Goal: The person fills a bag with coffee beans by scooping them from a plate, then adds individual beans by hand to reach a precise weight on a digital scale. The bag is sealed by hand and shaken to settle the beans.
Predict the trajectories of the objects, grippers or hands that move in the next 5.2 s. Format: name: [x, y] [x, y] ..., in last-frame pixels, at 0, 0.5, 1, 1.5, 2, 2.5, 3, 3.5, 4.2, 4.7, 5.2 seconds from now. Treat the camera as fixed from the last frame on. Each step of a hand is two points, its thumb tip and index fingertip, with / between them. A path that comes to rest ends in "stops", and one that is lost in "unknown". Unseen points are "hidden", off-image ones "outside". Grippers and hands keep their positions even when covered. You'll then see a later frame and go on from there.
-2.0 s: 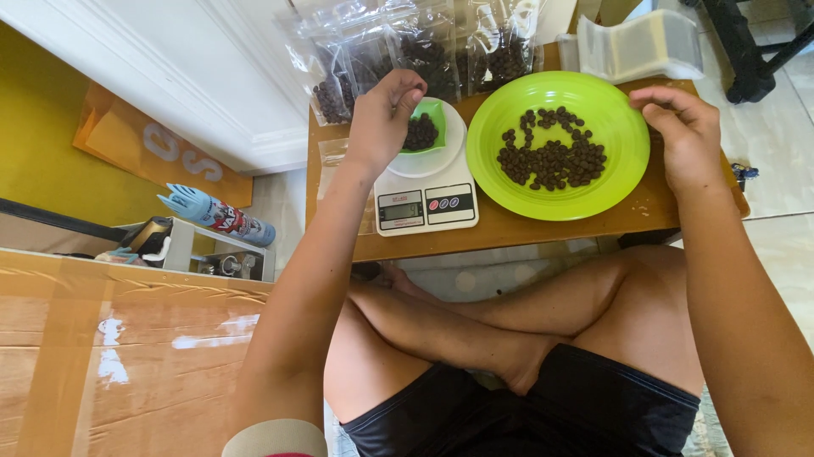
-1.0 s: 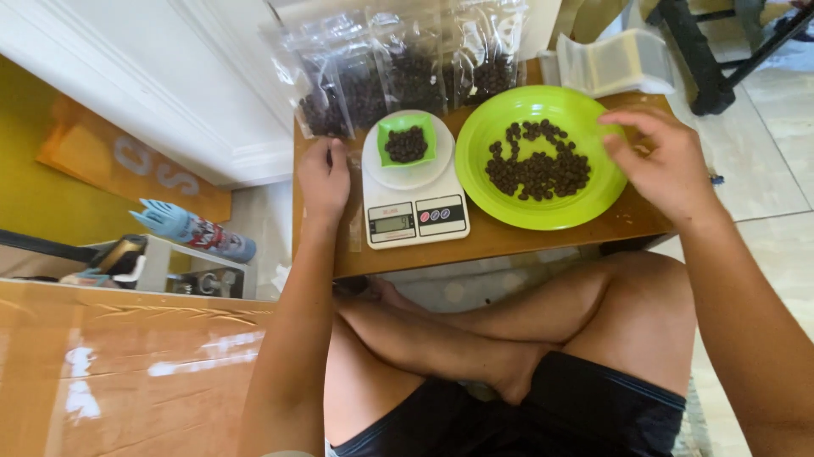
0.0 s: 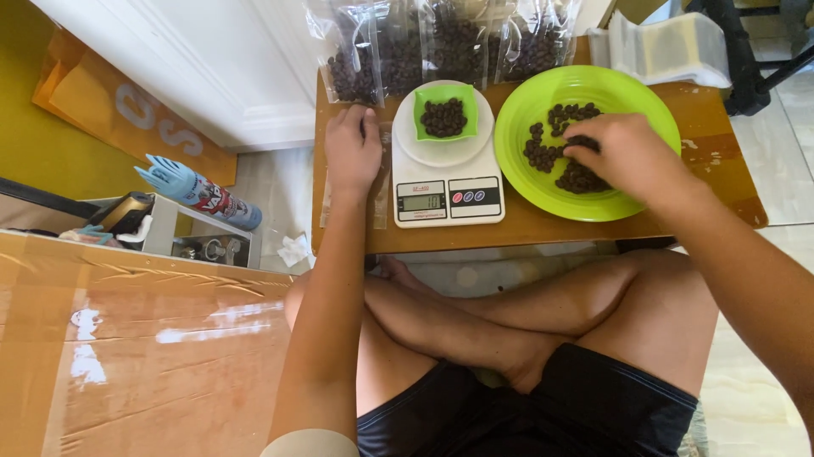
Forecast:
handful of coffee beans: [579, 145] [602, 120] [530, 85] [471, 85] [471, 84] hidden hidden hidden hidden hidden hidden
left hand: [370, 116]/[372, 118] [369, 118]/[372, 120] [368, 117]/[372, 121] [368, 116]/[372, 120] [368, 118]/[371, 121] [368, 116]/[371, 119] [367, 117]/[371, 121] [367, 117]/[372, 122] [379, 121]/[374, 115] [369, 110]/[367, 109] [592, 187]/[632, 169]
right hand: [575, 154]/[570, 134] [619, 104]/[595, 102] [527, 64]/[514, 69] [472, 79]/[456, 71] [467, 78]/[452, 69] [469, 81]/[453, 71] [464, 78]/[448, 70] [448, 75]/[432, 70] [588, 96]/[578, 69] [677, 131]/[672, 100] [698, 126]/[687, 103]

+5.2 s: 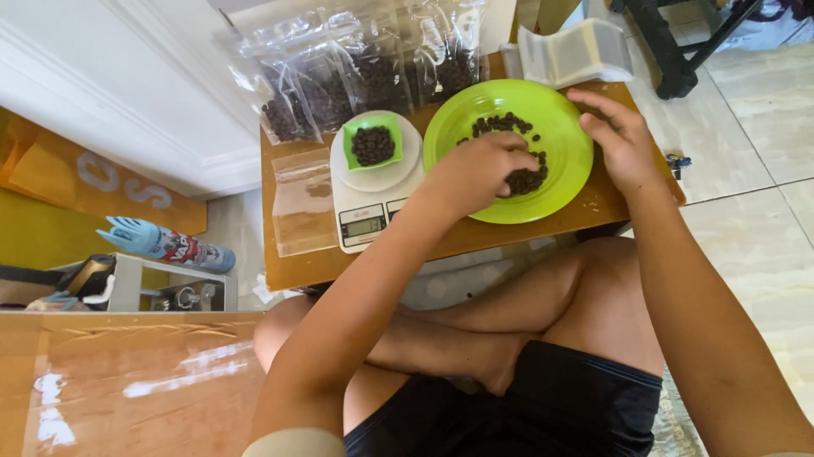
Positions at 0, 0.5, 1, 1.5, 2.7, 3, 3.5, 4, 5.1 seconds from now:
left hand: [504, 188]/[533, 167] [520, 172]/[528, 168] [535, 152]/[534, 152] [501, 104]/[508, 92] [364, 99]/[368, 89] [362, 98]/[367, 88] [359, 97]/[363, 86] [365, 112]/[368, 104] [365, 118]/[370, 105]

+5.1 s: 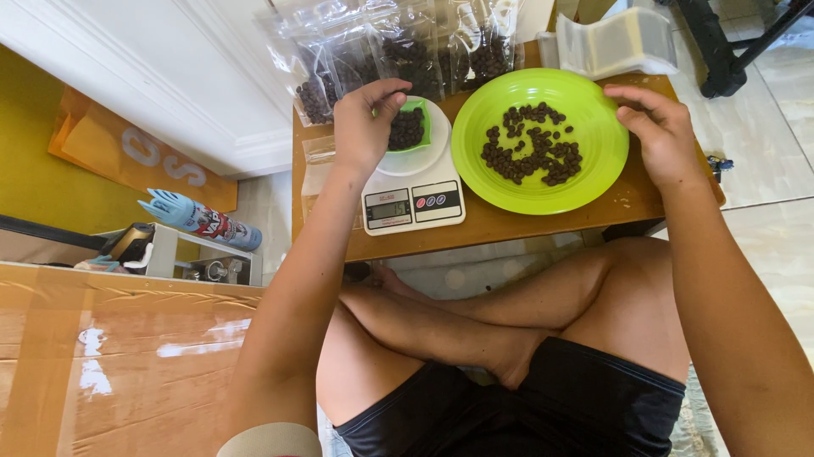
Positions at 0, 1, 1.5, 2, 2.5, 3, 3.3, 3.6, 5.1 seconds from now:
left hand: [399, 100]/[404, 87] [327, 133]/[309, 100] [316, 129]/[313, 104] [310, 126]/[308, 104] [314, 132]/[308, 110] [310, 131]/[304, 108] stops
right hand: [622, 115]/[609, 92] [595, 125]/[595, 90] [493, 178]/[477, 144] [508, 160]/[500, 150] [498, 119]/[493, 108] [405, 107]/[398, 97] [400, 112]/[391, 102] [388, 109]/[381, 105] [421, 93]/[409, 74]

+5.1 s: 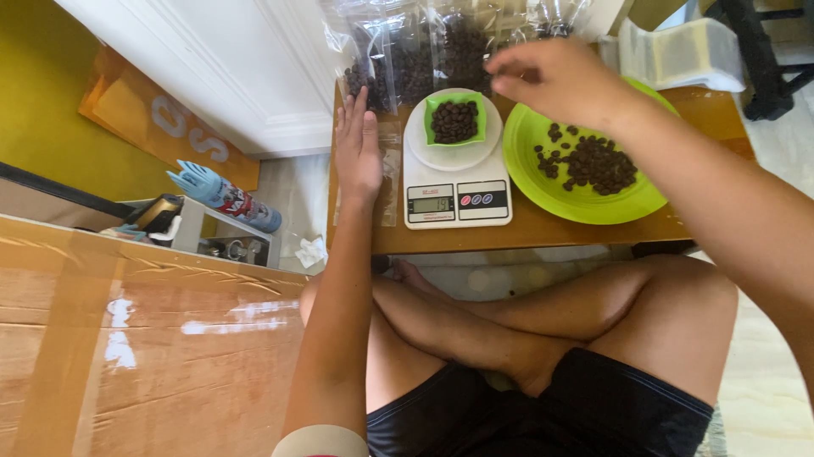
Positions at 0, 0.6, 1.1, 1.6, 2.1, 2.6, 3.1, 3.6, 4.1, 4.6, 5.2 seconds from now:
empty clear plastic zip bag: [389, 179] [389, 179] [389, 179] [389, 179] [389, 179] [389, 179] [389, 179] [389, 179] [389, 179] [389, 179] [366, 173]
left hand: [369, 114]/[365, 92] [373, 115]/[369, 91] [372, 115]/[369, 94] [371, 115]/[367, 92] [370, 114]/[364, 92] [370, 114]/[364, 92] [370, 114]/[364, 92] [371, 114]/[366, 93] [396, 128]/[387, 114] [378, 124]/[387, 103] [361, 144]/[336, 139]
right hand: [500, 85]/[487, 65] [593, 167]/[577, 156] [584, 142]/[573, 127] [504, 98]/[496, 85] [467, 106]/[445, 76] [461, 100]/[442, 67] [463, 105]/[446, 57] [464, 79]/[458, 15] [683, 93]/[676, 76] [683, 124]/[680, 99] [686, 124]/[680, 100]

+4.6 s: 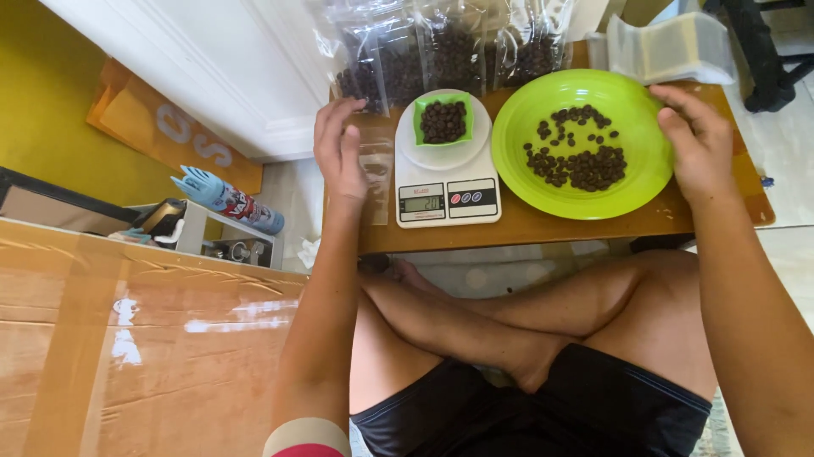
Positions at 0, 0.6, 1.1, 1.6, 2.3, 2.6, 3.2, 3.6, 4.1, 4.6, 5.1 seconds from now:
empty clear plastic zip bag: [374, 178] [356, 174] [339, 45] [537, 106] [545, 86] [560, 92] [580, 102] [571, 118] [568, 128] [565, 138] [554, 145]
left hand: [354, 127]/[364, 105] [348, 146]/[324, 142] [282, 22]/[272, 17] [502, 59]/[497, 44] [533, 77]/[523, 13] [587, 126]/[531, 32] [547, 150]/[555, 41] [542, 169]/[566, 65] [536, 166]/[571, 77] [528, 169]/[571, 86] [525, 176]/[548, 84]
right hand: [660, 116]/[657, 91] [664, 116]/[657, 92] [668, 116]/[659, 93] [666, 75]/[654, 61] [571, 65]/[565, 50] [587, 69]/[582, 65] [626, 76]/[601, 79] [606, 115]/[586, 99] [594, 115]/[582, 117] [576, 146]/[569, 114] [588, 148]/[573, 117]

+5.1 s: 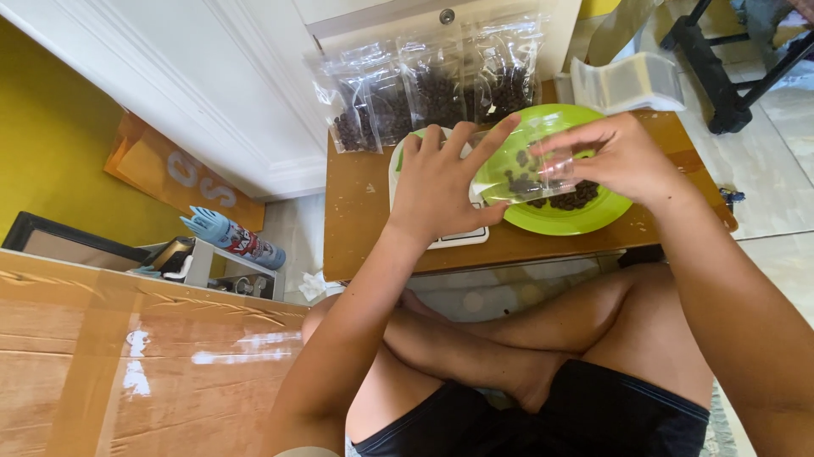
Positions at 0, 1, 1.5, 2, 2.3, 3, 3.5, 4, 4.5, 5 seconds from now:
small green square cup: [401, 157] [401, 157] [413, 160] [483, 129] [541, 128] [569, 134] stops
empty clear plastic zip bag: [524, 170] [368, 118] [376, 124] [432, 149] [489, 162] [515, 164] [519, 165] [516, 171] [516, 168] [514, 165]
left hand: [502, 198]/[512, 118] [406, 133]/[352, 70] [415, 143]/[354, 91] [460, 168]/[407, 118] [509, 194]/[480, 129] [536, 198]/[511, 133] stops
right hand: [555, 171]/[539, 146] [456, 155]/[458, 108] [427, 188]/[417, 120] [500, 166]/[500, 89] [557, 168]/[536, 93] [562, 191]/[535, 120] [571, 190]/[536, 128] [570, 193]/[533, 135] [570, 192]/[535, 137] [568, 191]/[531, 131]

